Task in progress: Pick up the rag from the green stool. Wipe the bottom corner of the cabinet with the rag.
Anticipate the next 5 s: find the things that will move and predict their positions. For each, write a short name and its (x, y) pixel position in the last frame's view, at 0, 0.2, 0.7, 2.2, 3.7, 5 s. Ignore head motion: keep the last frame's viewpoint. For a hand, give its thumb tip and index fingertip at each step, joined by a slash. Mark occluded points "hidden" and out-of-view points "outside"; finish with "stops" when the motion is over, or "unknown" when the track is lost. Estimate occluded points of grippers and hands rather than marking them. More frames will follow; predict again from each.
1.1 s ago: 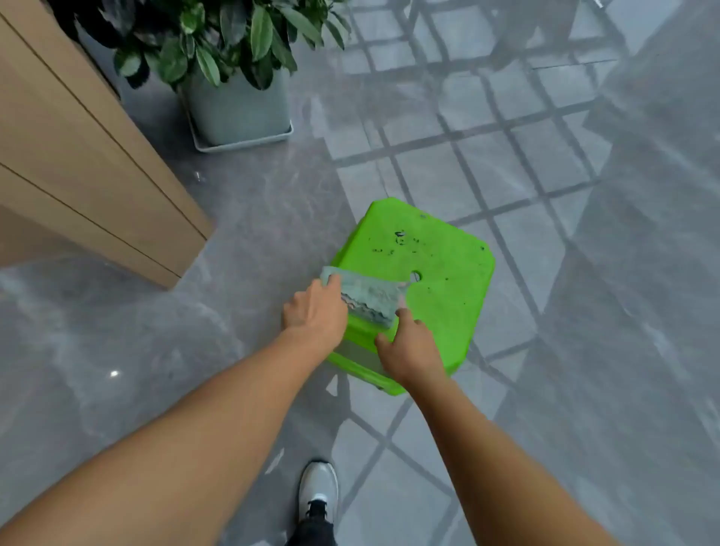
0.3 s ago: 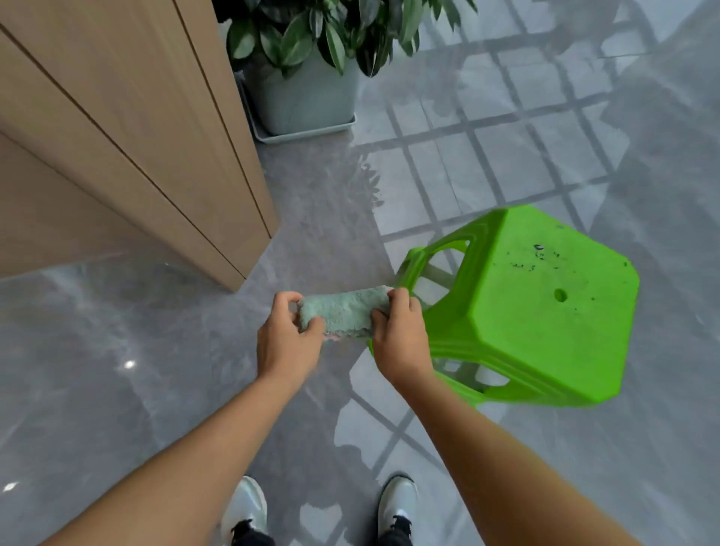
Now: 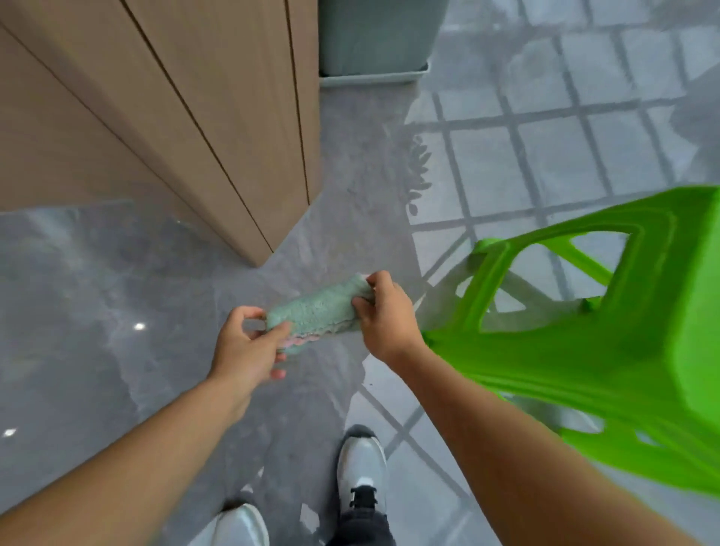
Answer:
light green rag: (319, 312) (303, 287) (293, 240) (307, 219) (182, 233) (200, 247)
left hand: (291, 322)/(270, 317) (280, 296)/(267, 294) (310, 276)/(300, 256) (346, 257)/(317, 223) (174, 238)/(160, 211) (205, 257)/(188, 238)
right hand: (361, 300)/(367, 290) (334, 274)/(338, 268) (307, 239)/(306, 217) (314, 225)/(314, 206) (177, 283)/(173, 239) (207, 304)/(201, 262)

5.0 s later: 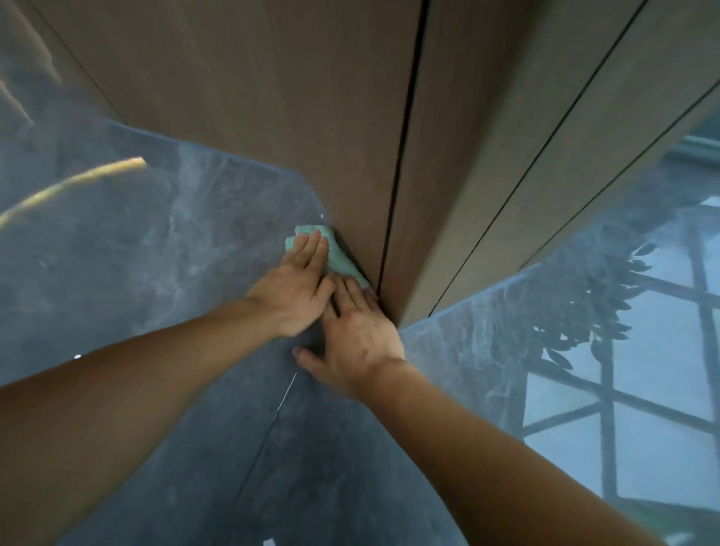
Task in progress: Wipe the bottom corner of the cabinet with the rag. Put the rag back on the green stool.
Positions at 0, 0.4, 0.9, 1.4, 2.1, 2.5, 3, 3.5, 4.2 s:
light green rag: (332, 257) (412, 359) (603, 277) (596, 289) (464, 341) (502, 361) (358, 403) hidden hidden
left hand: (330, 275)/(322, 239) (389, 397)/(388, 336) (497, 408)/(482, 344) (424, 460)/(422, 382) (331, 469)/(295, 394) (347, 492)/(287, 387) (357, 483)/(297, 381) unknown
right hand: (294, 346)/(322, 278) (430, 453)/(421, 379) (567, 319)/(582, 293) (583, 300)/(590, 294) (404, 384)/(438, 326) (471, 388)/(511, 343) (384, 414)/(411, 353) unknown

